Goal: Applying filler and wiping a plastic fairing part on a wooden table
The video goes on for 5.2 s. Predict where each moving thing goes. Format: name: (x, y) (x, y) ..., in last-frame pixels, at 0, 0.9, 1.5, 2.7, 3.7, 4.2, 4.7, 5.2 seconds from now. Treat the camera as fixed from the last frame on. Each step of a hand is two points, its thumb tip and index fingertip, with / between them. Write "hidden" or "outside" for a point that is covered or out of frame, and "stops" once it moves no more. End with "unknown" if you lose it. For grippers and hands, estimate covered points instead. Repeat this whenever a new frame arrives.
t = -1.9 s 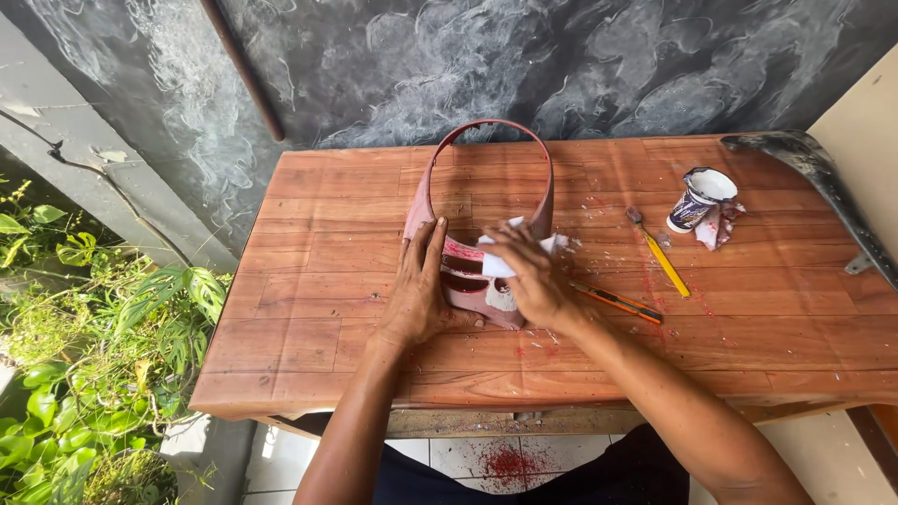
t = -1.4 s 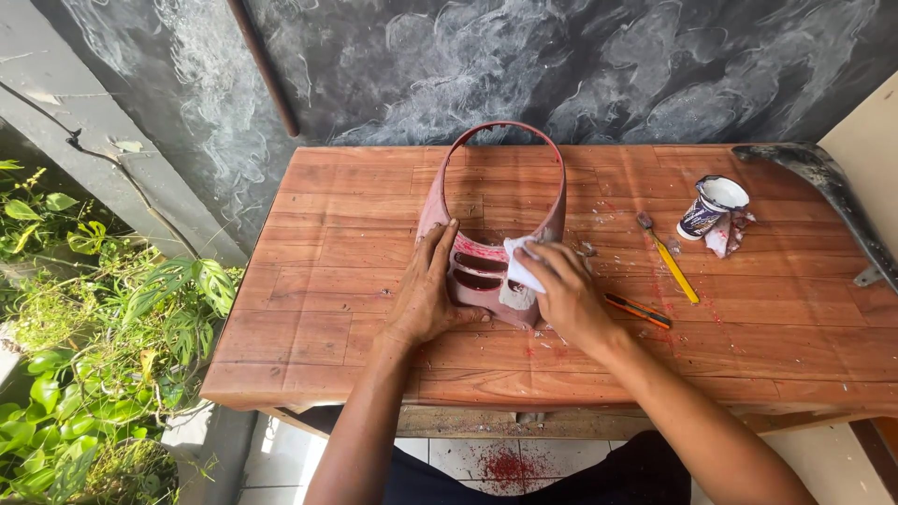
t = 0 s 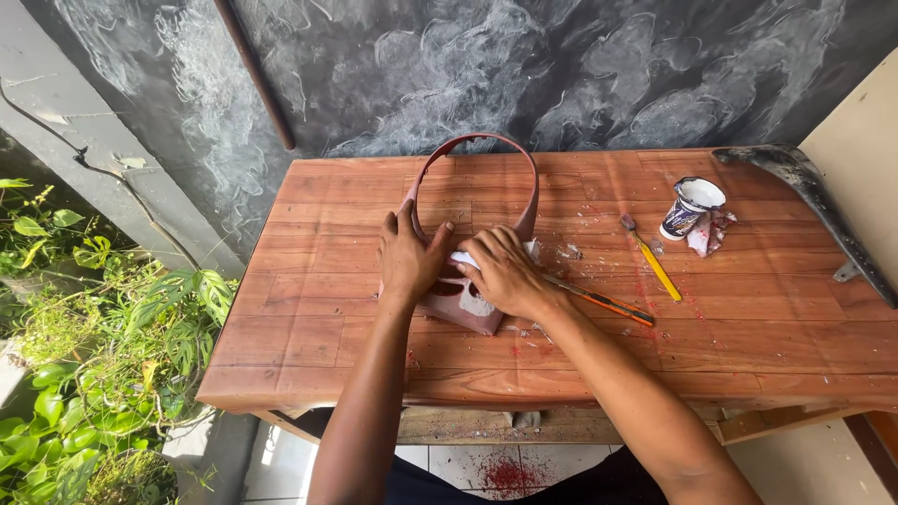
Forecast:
red plastic fairing: (470, 247) (489, 161) (494, 172) (501, 176) (494, 173) (505, 174) stops
white cloth: (484, 258) (503, 266) (633, 267) stops
orange utility knife: (606, 303) (606, 303) (606, 303) (578, 291) (581, 296) (576, 302) (580, 300) (568, 313)
left hand: (451, 226)/(411, 202) (459, 211)/(473, 162) (479, 217)/(476, 167) (486, 228)/(486, 181) (480, 219)/(480, 173) (490, 220)/(491, 175) stops
right hand: (458, 267)/(462, 252) (518, 275)/(497, 251) (576, 283)/(578, 273) (552, 242)/(544, 245) (547, 248)/(541, 252) (536, 258)/(529, 262) (543, 253)/(537, 256) (529, 262)/(523, 266)

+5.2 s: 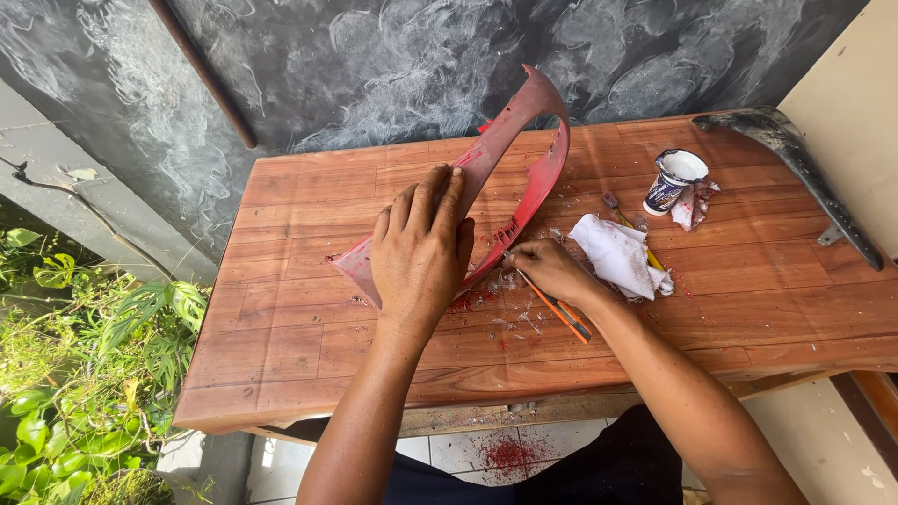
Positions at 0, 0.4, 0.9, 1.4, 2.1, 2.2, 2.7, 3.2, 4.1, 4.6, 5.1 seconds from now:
orange utility knife: (557, 307) (557, 306) (548, 318) (541, 325) (539, 328) (544, 325) (552, 315) (547, 323) (536, 329) stops
right hand: (513, 254)/(507, 258) (511, 251)/(506, 255) (493, 270)/(487, 278) (493, 273)/(486, 279) (488, 278)/(480, 282) (491, 276)/(483, 280) (499, 267)/(493, 271) (492, 274)/(484, 279) (492, 272)/(486, 279) (489, 278)/(482, 287) (487, 285)/(480, 293)

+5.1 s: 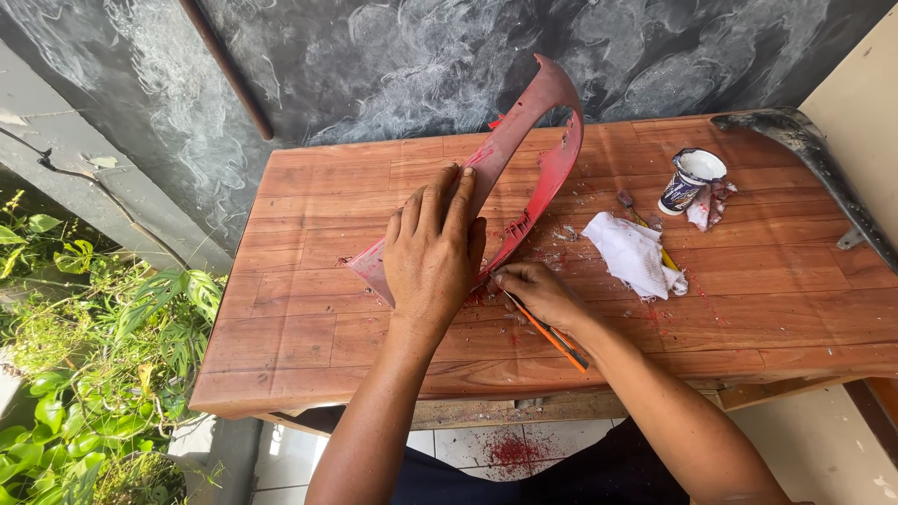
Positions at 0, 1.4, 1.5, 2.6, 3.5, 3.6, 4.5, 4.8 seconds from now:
red plastic fairing: (485, 168) (446, 165) (431, 160) (384, 112) (387, 114) (387, 114) (395, 117) (397, 116)
orange utility knife: (547, 332) (540, 332) (551, 334) (538, 204) (542, 204) (541, 205) (588, 320) (589, 322)
left hand: (474, 220)/(471, 173) (443, 208)/(427, 150) (432, 203)/(410, 145) (450, 246)/(378, 209) (449, 238)/(375, 194) (450, 238)/(375, 195) (457, 241)/(382, 197) (458, 241)/(384, 197)
right hand: (497, 281)/(490, 290) (495, 271)/(485, 273) (501, 262)/(491, 263) (539, 213)/(545, 214) (543, 215)/(550, 222) (544, 215)/(551, 223) (534, 234)/(533, 236) (535, 233)/(533, 237)

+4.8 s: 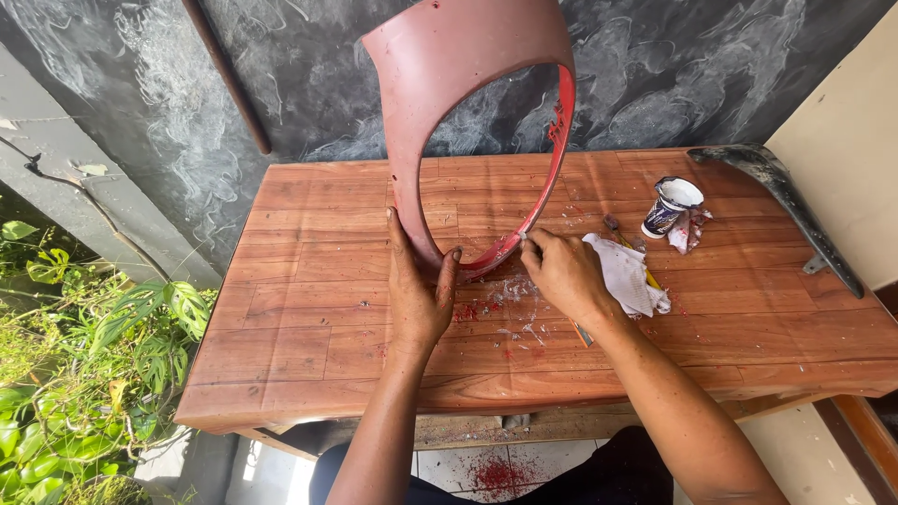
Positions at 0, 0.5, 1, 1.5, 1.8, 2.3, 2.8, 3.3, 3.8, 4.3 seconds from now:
orange utility knife: (579, 330) (578, 331) (528, 335) (519, 244) (557, 335) (542, 341) (534, 347) (509, 351) (505, 353) (493, 358)
left hand: (459, 249)/(390, 206) (459, 250)/(390, 208) (460, 250)/(390, 208) (456, 244)/(383, 202) (454, 248)/(385, 205) (453, 246)/(382, 203) (457, 250)/(388, 207) (455, 255)/(391, 215) (451, 259)/(392, 220) (442, 258)/(400, 219)
right hand: (528, 245)/(526, 250) (527, 246)/(526, 252) (489, 276)/(481, 279) (522, 251)/(519, 255) (507, 271)/(498, 272) (504, 267)/(498, 265) (504, 267)/(497, 267) (474, 282)/(463, 289) (468, 279)/(458, 291) (476, 285)/(465, 291)

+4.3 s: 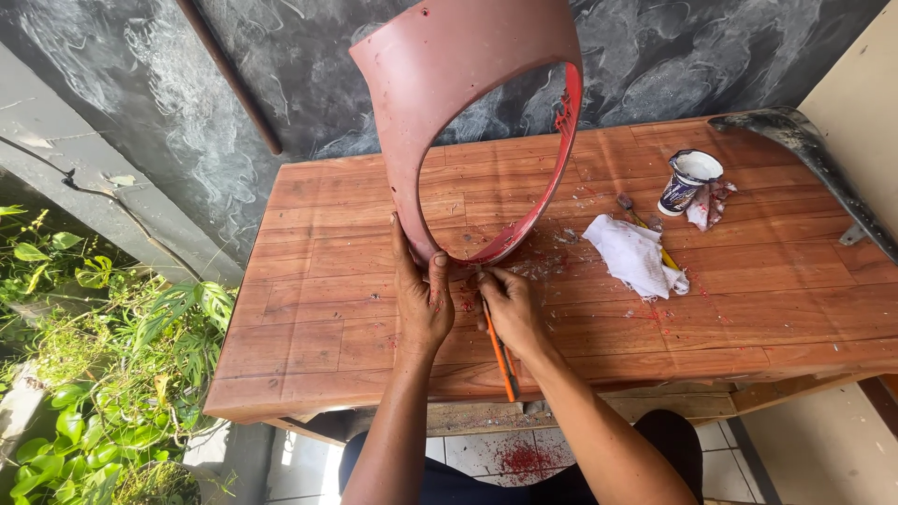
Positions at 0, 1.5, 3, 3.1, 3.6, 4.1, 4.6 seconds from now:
red plastic fairing: (407, 135) (398, 123) (456, 176) (457, 174) (456, 178) (461, 188) (463, 188)
orange utility knife: (500, 351) (540, 317) (563, 192) (585, 199) (541, 223) (533, 232) (518, 261)
left hand: (440, 254)/(396, 217) (442, 232)/(384, 191) (454, 209)/(434, 159) (456, 211)/(435, 158) (455, 207)/(431, 162) (467, 229)/(439, 173) (467, 231)/(439, 172)
right hand: (480, 278)/(469, 285) (541, 233)/(531, 233) (541, 197)/(564, 156) (574, 211)/(578, 185) (552, 232)/(548, 223) (545, 242)/(541, 238) (528, 272)/(525, 267)

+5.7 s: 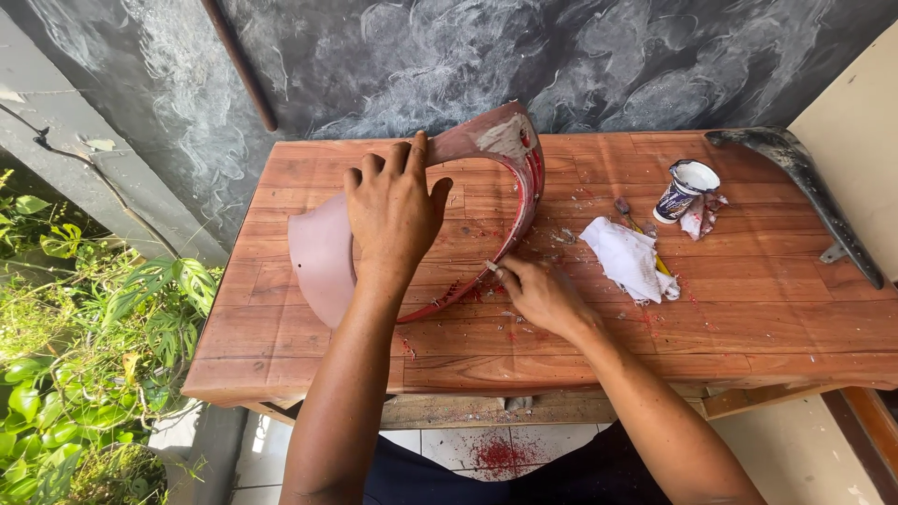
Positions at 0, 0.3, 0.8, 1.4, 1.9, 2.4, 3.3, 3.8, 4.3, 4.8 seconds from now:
red plastic fairing: (442, 149) (425, 140) (420, 135) (420, 136) (434, 141) (446, 153) stops
white cloth: (627, 260) (627, 260) (627, 260) (627, 260) (611, 240) (489, 186) (465, 274) (514, 211) (512, 209) (508, 232)
orange utility knife: (494, 268) (530, 214) (517, 225) (486, 278) (569, 284) stops
left hand: (446, 185)/(420, 134) (423, 174)/(401, 132) (416, 168)/(395, 131) (415, 168)/(394, 131) (434, 177)/(412, 131) (423, 191)/(423, 141) (435, 174)/(424, 140) stops
right hand: (504, 277)/(496, 276) (533, 223)/(533, 217) (515, 228)/(512, 230) (486, 278)/(479, 273) (599, 257)/(610, 228) (501, 208)/(491, 210) (466, 297)/(455, 285) (523, 241)/(509, 225) (524, 226)/(516, 208) (506, 252)/(496, 245)

